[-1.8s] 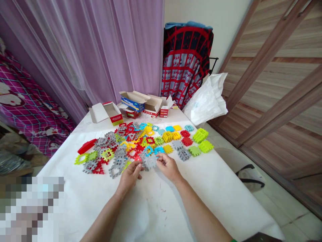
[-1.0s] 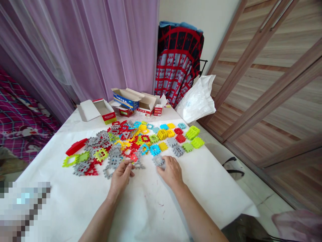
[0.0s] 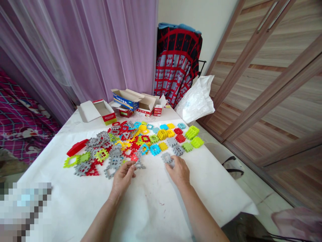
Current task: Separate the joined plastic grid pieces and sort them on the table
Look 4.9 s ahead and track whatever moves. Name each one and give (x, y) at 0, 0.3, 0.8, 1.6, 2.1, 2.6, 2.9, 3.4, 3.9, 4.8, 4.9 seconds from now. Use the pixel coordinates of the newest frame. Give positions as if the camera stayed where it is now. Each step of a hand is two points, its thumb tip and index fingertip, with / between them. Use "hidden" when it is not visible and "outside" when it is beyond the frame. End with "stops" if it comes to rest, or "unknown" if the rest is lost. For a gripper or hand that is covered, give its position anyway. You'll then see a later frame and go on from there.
grey square grid piece: (167, 159) (167, 159) (179, 149) (179, 151) (179, 151) (179, 151) (179, 151) (179, 151) (179, 151) hidden hidden
grey square grid piece: (115, 162) (115, 162) (115, 162) (115, 162) (113, 162) (111, 162) (110, 162) (109, 164) (137, 164) (179, 149) (179, 149)
left hand: (136, 165)/(135, 163) (137, 165)/(135, 164) (138, 166)/(137, 165) (139, 166)/(141, 167) (152, 165)/(151, 164) (139, 152)/(139, 148) (118, 167)/(121, 157) (115, 161)/(117, 159) (133, 163)/(135, 167) (136, 164)/(139, 166) (135, 165)/(139, 166)
right hand: (168, 164)/(171, 159) (168, 163)/(170, 159) (182, 153)/(185, 147) (165, 163)/(161, 161) (151, 172)/(153, 171) (152, 171)/(150, 172) (152, 171)/(150, 173) (152, 171)/(150, 173) (146, 174)/(146, 161) (182, 152)/(185, 146) (182, 153)/(185, 147)

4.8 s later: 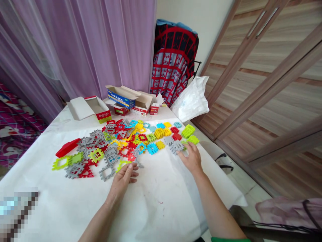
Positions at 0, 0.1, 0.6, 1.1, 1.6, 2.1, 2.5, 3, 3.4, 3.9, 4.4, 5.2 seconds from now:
grey square grid piece: (112, 157) (112, 157) (112, 157) (112, 157) (112, 157) (106, 158) (120, 161) (136, 166) (138, 165) (135, 165) (135, 165) (172, 150)
left hand: (134, 164)/(137, 165) (134, 164)/(137, 166) (133, 165)/(136, 167) (129, 165)/(133, 166) (114, 167)/(111, 161) (106, 163)/(106, 159) (119, 164)/(116, 164) (133, 169)/(130, 167) (135, 170)/(133, 168) (133, 169)/(129, 169) (133, 169)/(129, 170) (132, 166)/(132, 166)
right hand: (179, 151)/(182, 145) (179, 151)/(182, 145) (178, 152)/(181, 146) (176, 151)/(180, 144) (148, 167)/(144, 165) (148, 168)/(143, 167) (146, 170)/(143, 162) (139, 173)/(140, 158) (143, 166)/(140, 160) (144, 166)/(143, 158) (142, 169)/(141, 160) (168, 154)/(172, 148)

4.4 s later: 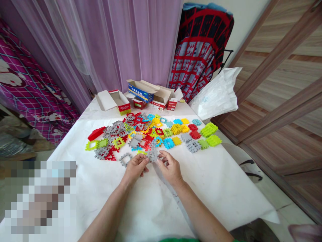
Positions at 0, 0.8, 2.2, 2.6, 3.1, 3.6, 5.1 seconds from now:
grey square grid piece: (153, 155) (190, 146) (194, 145) (191, 147) (194, 144) stops
left hand: (151, 158)/(146, 159) (150, 156)/(149, 156) (143, 155)/(143, 155) (130, 160)/(126, 154) (132, 159)/(130, 153) (132, 158)/(129, 153) (131, 160)/(128, 151)
right hand: (158, 160)/(158, 151) (185, 150)/(190, 144) (198, 149)/(202, 143) (191, 151)/(191, 144) (191, 146)/(199, 141) (195, 146)/(198, 142) (195, 148)/(201, 141)

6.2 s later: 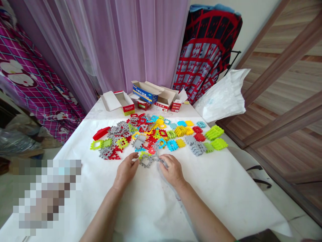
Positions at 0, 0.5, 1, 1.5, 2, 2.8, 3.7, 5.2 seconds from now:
grey open frame piece: (146, 160) (149, 161) (153, 159) (153, 159) (153, 159) (162, 152) (199, 146) (198, 147)
left hand: (139, 160)/(139, 154) (139, 163)/(141, 157) (142, 163)/(146, 162) (144, 166)/(149, 165) (144, 166)/(147, 160) (142, 164)/(144, 160) stops
right hand: (161, 162)/(158, 158) (154, 165)/(153, 157) (161, 157)/(160, 153) (159, 163)/(158, 160) (159, 164)/(157, 153) (166, 158)/(169, 150) (199, 150)/(208, 147) (199, 152)/(204, 147)

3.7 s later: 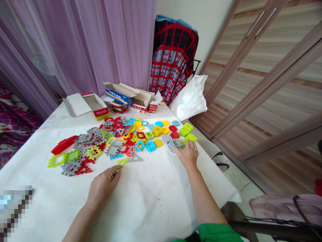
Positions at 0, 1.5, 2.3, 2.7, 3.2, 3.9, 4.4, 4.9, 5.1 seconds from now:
blue piece with round hole: (139, 146) (139, 146) (139, 146) (139, 146) (139, 146) (139, 146) (132, 152) (120, 163) (121, 167)
lime green triangular piece: (122, 162) (123, 162) (123, 163) (118, 158) stops
left hand: (119, 171)/(121, 168) (118, 172)/(121, 168) (118, 172)/(120, 166) (115, 165)/(116, 160) (113, 165)/(114, 163) (113, 166)/(115, 164) (116, 166)/(119, 164) stops
right hand: (175, 148)/(182, 143) (175, 149)/(179, 144) (140, 162)/(137, 159) (138, 154)/(136, 154) (149, 152)/(148, 147) (144, 147)/(146, 143) (137, 153)/(135, 153) (124, 169)/(123, 162) (126, 172)/(124, 155)

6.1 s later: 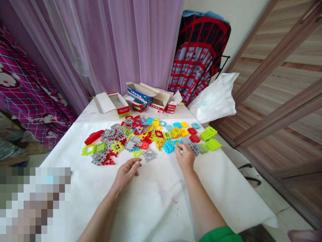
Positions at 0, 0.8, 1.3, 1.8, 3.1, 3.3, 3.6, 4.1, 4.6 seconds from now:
blue piece with round hole: (176, 144) (174, 145) (177, 144) (175, 144) (143, 169) (148, 164) (170, 148) stops
right hand: (177, 146)/(176, 149) (169, 151)/(167, 149) (178, 146)/(176, 146) (178, 149)/(177, 147) (149, 175)/(142, 161) (152, 168)/(153, 158) (169, 152)/(175, 150) stops

